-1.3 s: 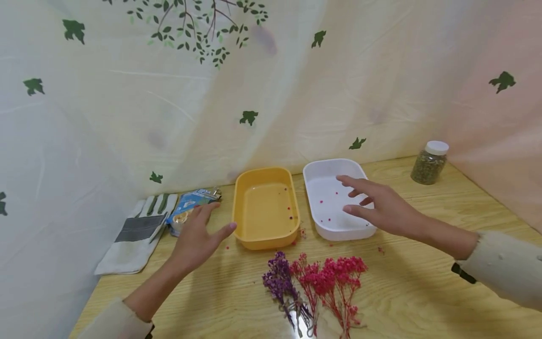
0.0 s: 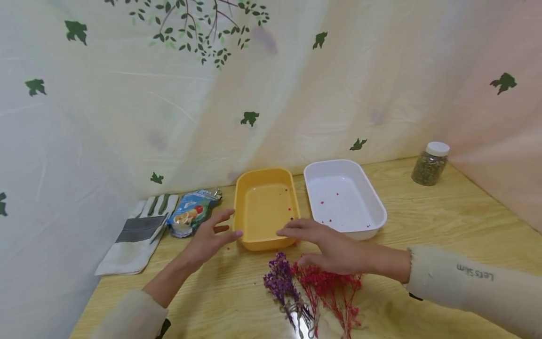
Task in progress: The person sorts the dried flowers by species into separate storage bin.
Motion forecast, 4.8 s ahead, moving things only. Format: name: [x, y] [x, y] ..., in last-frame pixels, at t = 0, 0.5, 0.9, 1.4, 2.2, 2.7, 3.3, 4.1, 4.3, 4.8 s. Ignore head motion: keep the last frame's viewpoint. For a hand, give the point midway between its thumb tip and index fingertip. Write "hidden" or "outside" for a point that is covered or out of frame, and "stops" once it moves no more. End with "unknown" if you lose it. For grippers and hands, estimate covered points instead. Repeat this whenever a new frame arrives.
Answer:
purple dried flower sprig: [279, 283] [279, 283] [278, 292] [276, 298] [271, 272] [267, 262] [275, 277] [278, 263] [282, 257] [277, 242]
right hand: [288, 247] [280, 274] [286, 282] [286, 280] [279, 256] [278, 252] [292, 263] [292, 253] [303, 250] [290, 240]

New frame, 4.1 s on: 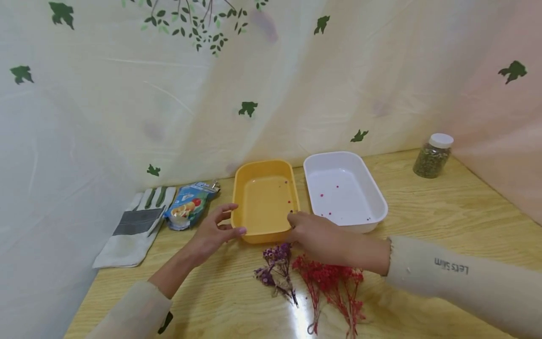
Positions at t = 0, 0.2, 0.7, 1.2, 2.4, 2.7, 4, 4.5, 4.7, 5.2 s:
purple dried flower sprig: [277, 256] [281, 251] [276, 236] [268, 229] [265, 193] [266, 201] [272, 210] stops
purple dried flower sprig: [268, 278] [268, 278] [268, 278] [268, 278] [268, 278] [268, 278] [268, 278] [268, 278] [268, 278] [277, 285]
right hand: [291, 246] [302, 243] [289, 233] [281, 224] [276, 189] [277, 195] [263, 243] [263, 263] [264, 271] [265, 279]

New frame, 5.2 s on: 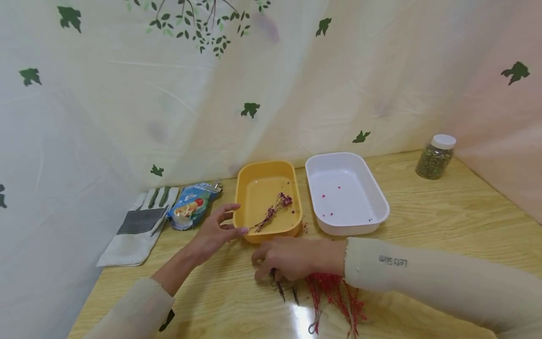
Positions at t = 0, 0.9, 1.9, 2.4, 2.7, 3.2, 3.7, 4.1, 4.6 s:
purple dried flower sprig: [278, 283] [275, 282] [266, 266] [267, 246] [266, 226] [269, 212] [270, 213] [271, 219] [272, 221]
right hand: [267, 279] [278, 277] [266, 263] [267, 244] [268, 224] [272, 207] [277, 207] [276, 214] [270, 218]

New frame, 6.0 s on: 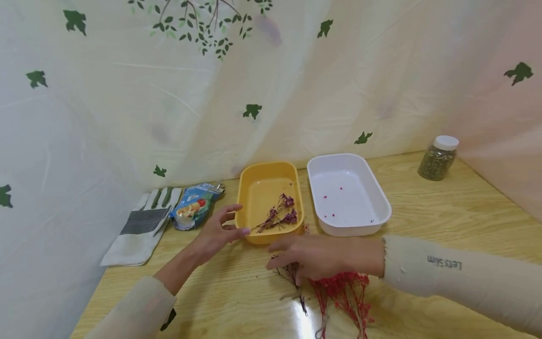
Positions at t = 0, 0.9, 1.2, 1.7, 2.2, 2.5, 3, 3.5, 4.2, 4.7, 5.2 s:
purple dried flower sprig: [293, 278] [295, 283] [291, 286] [288, 294] [278, 283] [276, 279] [274, 260] [272, 241] [282, 204] [277, 195] [272, 204]
right hand: [282, 275] [287, 280] [288, 275] [290, 280] [277, 271] [275, 269] [272, 253] [272, 232] [284, 197] [280, 191] [275, 196]

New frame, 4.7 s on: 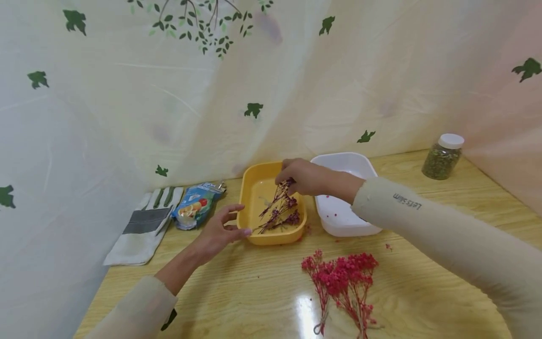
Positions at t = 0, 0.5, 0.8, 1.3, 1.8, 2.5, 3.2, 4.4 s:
purple dried flower sprig: [279, 195] [273, 204] [269, 209] stops
left hand: [249, 218] [249, 219] [248, 218] [248, 219] [239, 215] [264, 232] [306, 268] [318, 270]
right hand: [281, 190] [277, 195] [267, 192] [275, 195] [309, 196] [368, 196] [386, 192] [384, 199]

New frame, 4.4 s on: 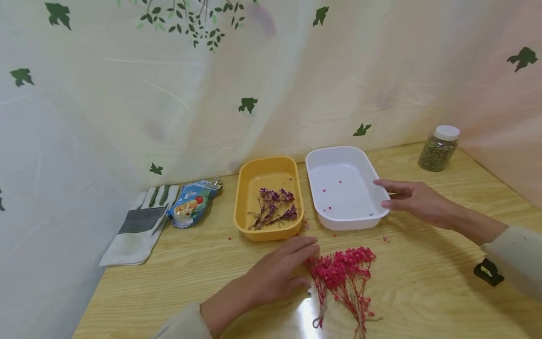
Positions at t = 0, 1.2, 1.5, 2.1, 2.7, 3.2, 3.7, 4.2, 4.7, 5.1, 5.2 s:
bunch of red dried flowers: [342, 276] [343, 276] [343, 274] [344, 266] [347, 285] [352, 274] [341, 294] [353, 274] stops
left hand: [316, 265] [314, 264] [316, 257] [322, 249] [312, 274] [320, 258] [306, 294] [327, 257] [324, 264] [324, 250] [323, 249]

